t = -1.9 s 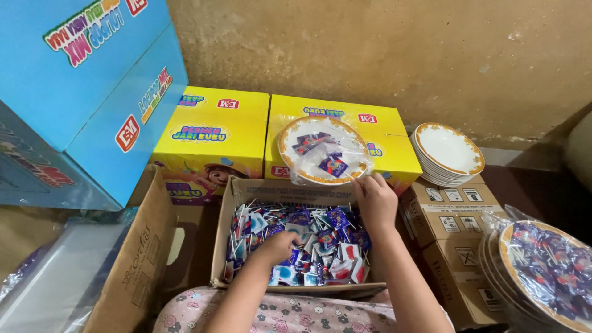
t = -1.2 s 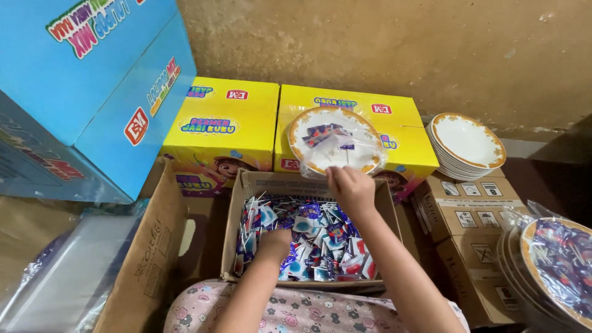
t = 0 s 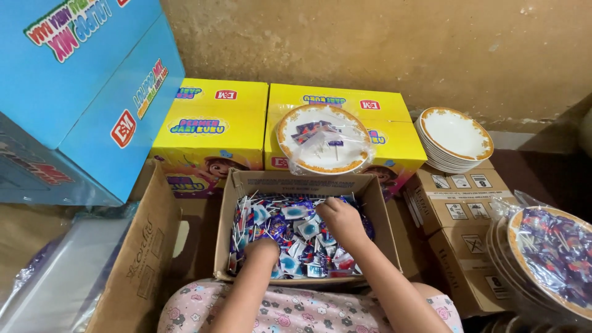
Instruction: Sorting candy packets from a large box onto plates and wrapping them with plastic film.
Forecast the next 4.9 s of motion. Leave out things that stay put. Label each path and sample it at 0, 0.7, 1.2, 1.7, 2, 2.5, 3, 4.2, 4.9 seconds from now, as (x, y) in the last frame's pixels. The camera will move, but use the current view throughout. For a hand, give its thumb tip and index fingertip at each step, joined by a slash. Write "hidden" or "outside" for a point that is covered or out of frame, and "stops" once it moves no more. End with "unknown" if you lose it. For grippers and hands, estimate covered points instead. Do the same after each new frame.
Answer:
purple lollipop packet: hidden hidden hidden (289, 211) (300, 213) (300, 214) (331, 146) hidden hidden
left hand: (272, 267)/(269, 253) (272, 250)/(275, 251) (289, 229)/(290, 229) (271, 202)/(279, 203) (282, 206)/(281, 199) (285, 205)/(285, 200) (279, 206)/(285, 204) (282, 251)/(280, 244) (282, 211)/(282, 213)
right hand: (321, 208)/(319, 210) (333, 149)/(333, 151) (330, 186)/(323, 177) (294, 229)/(291, 228) (308, 225)/(306, 221) (305, 225)/(304, 224) (347, 161)/(347, 167) (313, 244)/(311, 234) (308, 222)/(308, 218)

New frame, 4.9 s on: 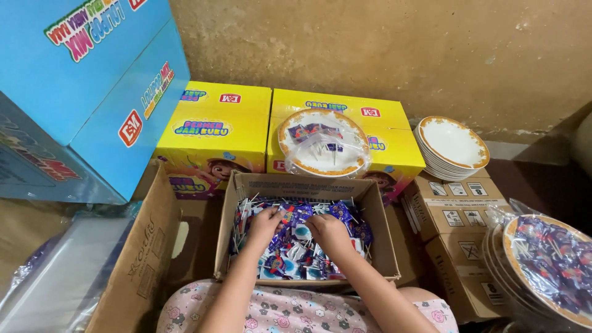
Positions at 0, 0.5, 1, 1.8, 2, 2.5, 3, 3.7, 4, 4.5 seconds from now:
purple lollipop packet: (296, 216) (335, 184) (331, 149) (323, 144) hidden hidden hidden hidden hidden hidden
purple lollipop packet: hidden hidden hidden hidden hidden hidden (296, 216) (331, 156) (326, 145) hidden
left hand: (283, 213)/(282, 216) (284, 214)/(290, 212) (291, 223)/(294, 223) (287, 242)/(288, 242) (288, 248)/(286, 243) (283, 244)/(285, 245) (280, 215)/(285, 212) (285, 216)/(290, 212) (285, 219)/(290, 215) (287, 221)/(293, 218)
right hand: (308, 224)/(308, 221) (358, 203)/(358, 203) (350, 169)/(353, 171) (321, 152)/(325, 149) (316, 156)/(316, 157) (301, 239)/(296, 236) (310, 218)/(311, 214) (352, 182)/(356, 182) (336, 151)/(339, 153) (331, 161)/(332, 164)

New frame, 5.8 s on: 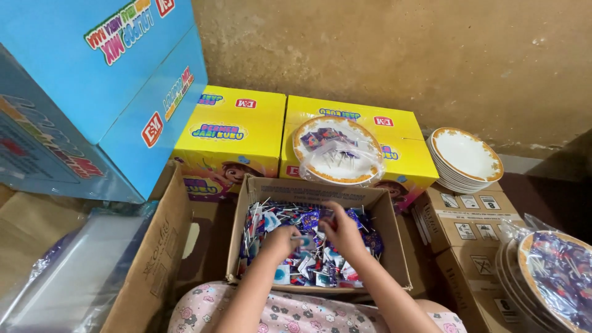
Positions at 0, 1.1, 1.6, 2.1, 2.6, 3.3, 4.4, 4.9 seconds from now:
purple lollipop packet: (304, 243) (319, 163) (317, 163) (317, 163) hidden hidden hidden hidden
purple lollipop packet: hidden hidden (320, 224) (356, 175) (324, 165) stops
purple lollipop packet: hidden hidden hidden hidden hidden hidden (360, 176) (357, 163)
left hand: (302, 245)/(301, 241) (301, 236)/(303, 230) (312, 224)/(315, 208) (308, 233)/(309, 223) (300, 245)/(298, 240) (294, 261)/(288, 252) (293, 237)/(295, 238) (294, 237)/(296, 239)
right hand: (319, 225)/(323, 202) (320, 167)/(321, 167) (333, 224)/(328, 221) (346, 194)/(341, 193) (332, 178)/(327, 178) (318, 233)/(305, 223) (354, 185)/(352, 174) (357, 166)/(361, 158)

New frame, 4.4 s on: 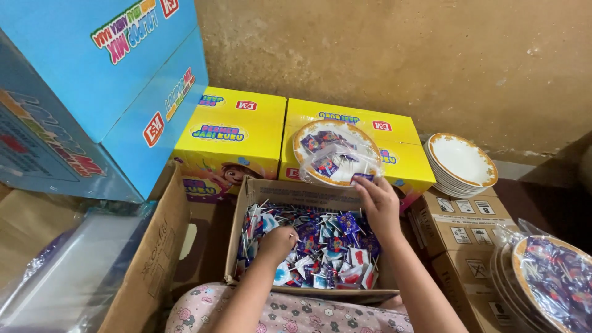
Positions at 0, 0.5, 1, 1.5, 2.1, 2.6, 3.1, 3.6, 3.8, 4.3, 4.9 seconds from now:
purple lollipop packet: (363, 179) (360, 166) (348, 170) (339, 173) (336, 168) (336, 168) hidden hidden hidden hidden hidden
purple lollipop packet: hidden hidden hidden hidden (297, 222) (332, 203) (336, 166) (336, 167) hidden hidden hidden
blue lollipop in purple and white packet: hidden hidden hidden hidden hidden hidden hidden hidden hidden (305, 239) (361, 175)
left hand: (294, 239)/(296, 240) (295, 239)/(297, 241) (294, 241)/(296, 243) (294, 243)/(296, 245) (297, 220)/(300, 223) (298, 218)/(303, 220) (302, 221)/(303, 226) (292, 248)/(295, 254) (291, 262)/(293, 262) (299, 235)/(298, 230) (306, 228)/(307, 224)
right hand: (356, 188)/(355, 177) (360, 169)/(363, 161) (349, 171)/(352, 168) (345, 169)/(344, 167) (340, 204)/(326, 196) (340, 208)/(340, 206) (342, 168)/(343, 167) (328, 207)/(325, 203) (321, 252)/(319, 249) (309, 251)/(313, 227) (365, 185)/(362, 180)

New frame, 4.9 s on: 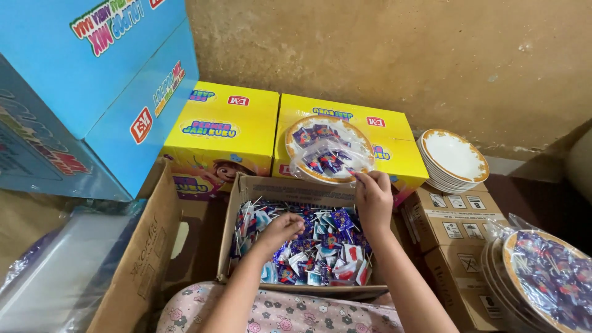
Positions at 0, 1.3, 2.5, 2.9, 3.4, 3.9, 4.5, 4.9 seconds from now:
purple lollipop packet: hidden hidden (354, 191) (368, 178) (348, 167) hidden hidden hidden
purple lollipop packet: hidden hidden (304, 233) (317, 226) (315, 223) (335, 197) (335, 165) hidden
left hand: (301, 223)/(302, 220) (297, 270)/(292, 271) (302, 236)/(307, 229) (308, 227)/(317, 224) (306, 227)/(315, 217) (307, 224)/(307, 209) (303, 224)/(309, 215) (291, 263)/(292, 251)
right hand: (360, 180)/(357, 175) (314, 252)/(301, 246) (364, 201)/(361, 184) (372, 182)/(372, 179) (346, 171)/(349, 169) (342, 201)/(342, 196) (341, 168)/(338, 166) (334, 218)/(333, 219)

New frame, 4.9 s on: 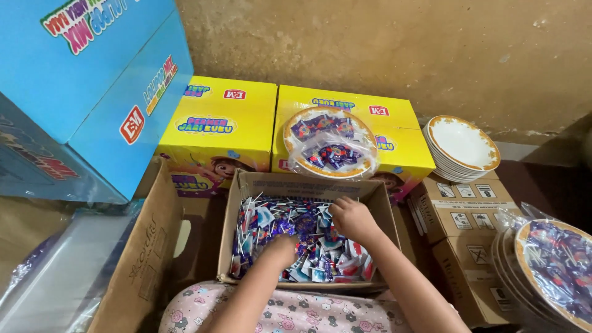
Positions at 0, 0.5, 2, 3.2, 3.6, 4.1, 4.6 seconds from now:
purple lollipop packet: hidden hidden (306, 235) (342, 158) (320, 158) hidden hidden
blue lollipop in purple and white packet: hidden hidden hidden (288, 221) (292, 213) (313, 198) (327, 156)
left hand: (294, 257)/(295, 245) (290, 272)/(293, 260) (300, 235)/(301, 238) (285, 217)/(282, 206) (286, 214)/(286, 206) (295, 205)/(308, 199) (298, 210)/(307, 205)
right hand: (335, 212)/(335, 213) (333, 228)/(330, 221) (337, 182)/(334, 178) (347, 160)/(345, 157) (327, 154)/(323, 149) (322, 205)/(319, 203) (328, 166)/(325, 153)

